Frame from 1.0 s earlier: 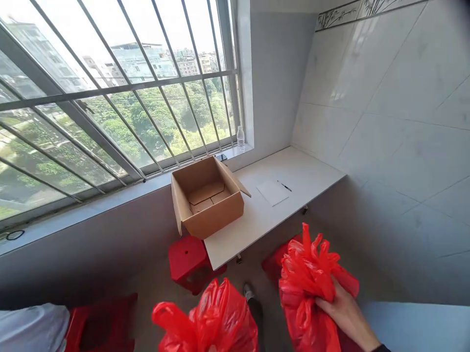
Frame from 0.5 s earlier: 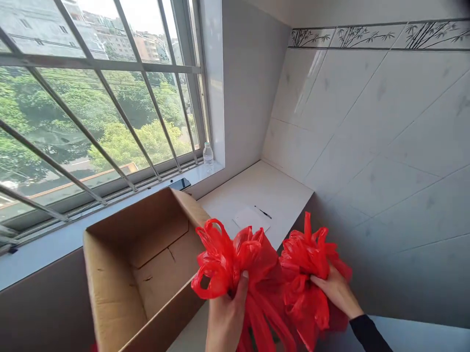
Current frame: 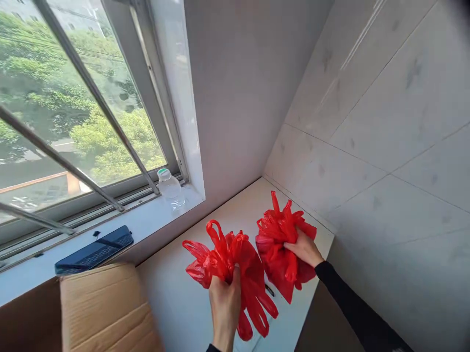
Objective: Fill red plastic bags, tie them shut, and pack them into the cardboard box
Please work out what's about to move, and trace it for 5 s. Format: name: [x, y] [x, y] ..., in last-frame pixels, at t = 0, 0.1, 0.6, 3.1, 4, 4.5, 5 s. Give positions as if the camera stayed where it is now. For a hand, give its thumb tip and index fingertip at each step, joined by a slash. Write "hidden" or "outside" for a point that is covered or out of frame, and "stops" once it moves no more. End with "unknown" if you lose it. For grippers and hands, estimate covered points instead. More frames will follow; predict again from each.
bunch of red plastic bags: [231, 272] [239, 238] [251, 206] [262, 219] stops
bunch of red plastic bags: [282, 242] [274, 216] [266, 186] [281, 199] stops
single red plastic bag: hidden hidden [229, 210] [243, 236] [243, 236] [243, 236] [242, 267]
black pen: [268, 288] [268, 288] [268, 288] [268, 288] [275, 278] hidden hidden
left hand: [240, 264]/[238, 277] [245, 228]/[245, 237] [253, 205]/[250, 206] outside outside outside outside

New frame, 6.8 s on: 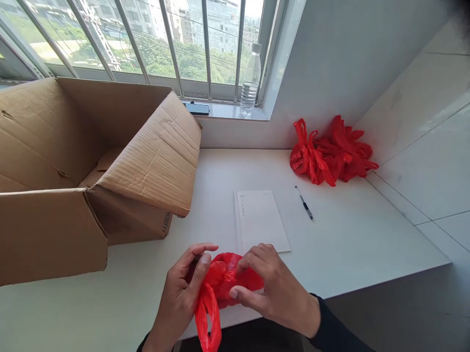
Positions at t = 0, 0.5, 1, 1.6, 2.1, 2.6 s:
single red plastic bag: [224, 284] [222, 267] [218, 274] [231, 271] [230, 273] [219, 301]
right hand: [236, 288]/[242, 279] [254, 248]/[252, 249] [248, 253]/[250, 260] [282, 247]/[281, 251] [250, 290]/[231, 292] [241, 283]/[246, 294]

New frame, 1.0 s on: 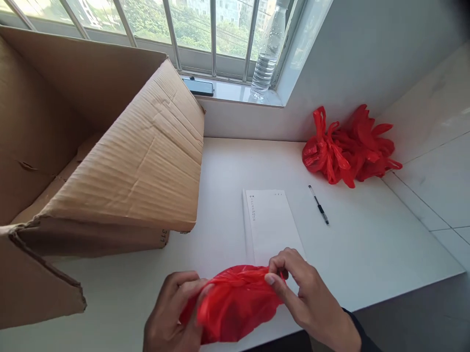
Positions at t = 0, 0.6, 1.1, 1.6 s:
single red plastic bag: [234, 301] [248, 296] [251, 311] [236, 337]
left hand: [207, 287]/[210, 293] [191, 304]/[189, 282] [199, 316]/[199, 281] [207, 344]/[192, 315]
right hand: [270, 276]/[273, 284] [315, 273]/[311, 275] [290, 351]/outside [263, 317]/[270, 329]

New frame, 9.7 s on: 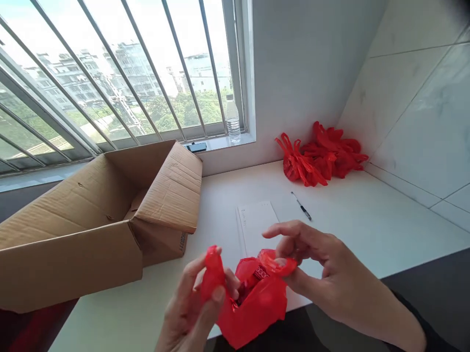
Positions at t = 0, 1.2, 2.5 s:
single red plastic bag: [250, 298] [251, 300] [262, 281]
left hand: [230, 286]/[231, 265] [254, 259]/[259, 265] [247, 290]/[250, 258]
right hand: [273, 269]/[260, 243] [267, 279]/[259, 277] [282, 261]/[279, 256]

